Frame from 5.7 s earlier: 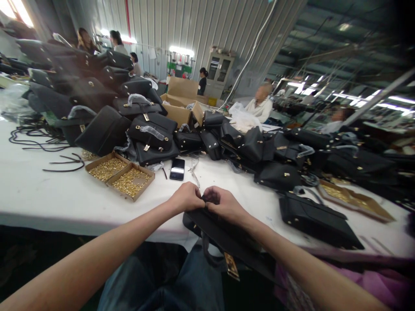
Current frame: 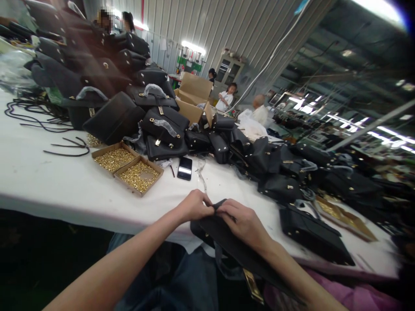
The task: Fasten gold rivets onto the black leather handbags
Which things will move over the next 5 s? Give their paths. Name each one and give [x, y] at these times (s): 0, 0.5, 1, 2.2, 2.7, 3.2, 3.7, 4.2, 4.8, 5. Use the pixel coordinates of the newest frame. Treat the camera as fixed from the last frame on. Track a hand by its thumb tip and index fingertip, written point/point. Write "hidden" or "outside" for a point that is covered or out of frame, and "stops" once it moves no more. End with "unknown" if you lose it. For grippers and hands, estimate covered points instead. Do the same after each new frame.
black leather handbag with gold zipper and clasp: [237, 255] [234, 249] [232, 248] [230, 249] [231, 249] [231, 249] [230, 254] [236, 251] [238, 258] [239, 261]
left hand: [212, 211]/[214, 211] [212, 209]/[214, 209] [210, 209]/[212, 211] [210, 209]/[212, 211] [209, 209]/[212, 212] [209, 210]/[209, 213] [210, 210]/[204, 216] [212, 208]/[213, 212] [208, 208]/[211, 208] [204, 213]/[206, 207]

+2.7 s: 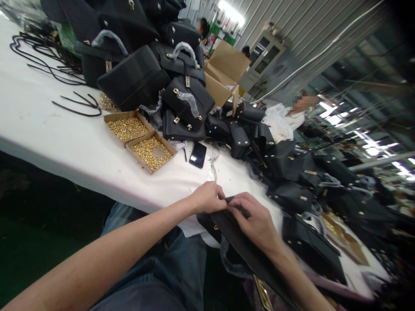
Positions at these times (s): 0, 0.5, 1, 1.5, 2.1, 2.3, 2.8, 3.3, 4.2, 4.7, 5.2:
black leather handbag with gold zipper and clasp: [244, 251] [243, 251] [243, 256] [250, 255] [252, 263] [251, 265] [244, 263] [264, 286] [268, 276] [262, 270] [266, 268]
left hand: [225, 204]/[225, 207] [223, 205]/[223, 208] [226, 206]/[219, 211] [229, 204]/[228, 208] [227, 205]/[227, 203] [219, 208]/[220, 200] [209, 218]/[219, 202] [235, 250]/[245, 213] [244, 238]/[249, 216] [243, 235]/[247, 208] [245, 235]/[247, 208]
right hand: [233, 206]/[231, 208] [232, 206]/[233, 205] [232, 207]/[232, 205] [233, 211]/[231, 211] [240, 216]/[237, 213] [243, 217]/[238, 214] [249, 243]/[245, 226] [266, 250]/[258, 233] [278, 251]/[267, 246] [279, 251]/[264, 243] [329, 264]/[312, 250]

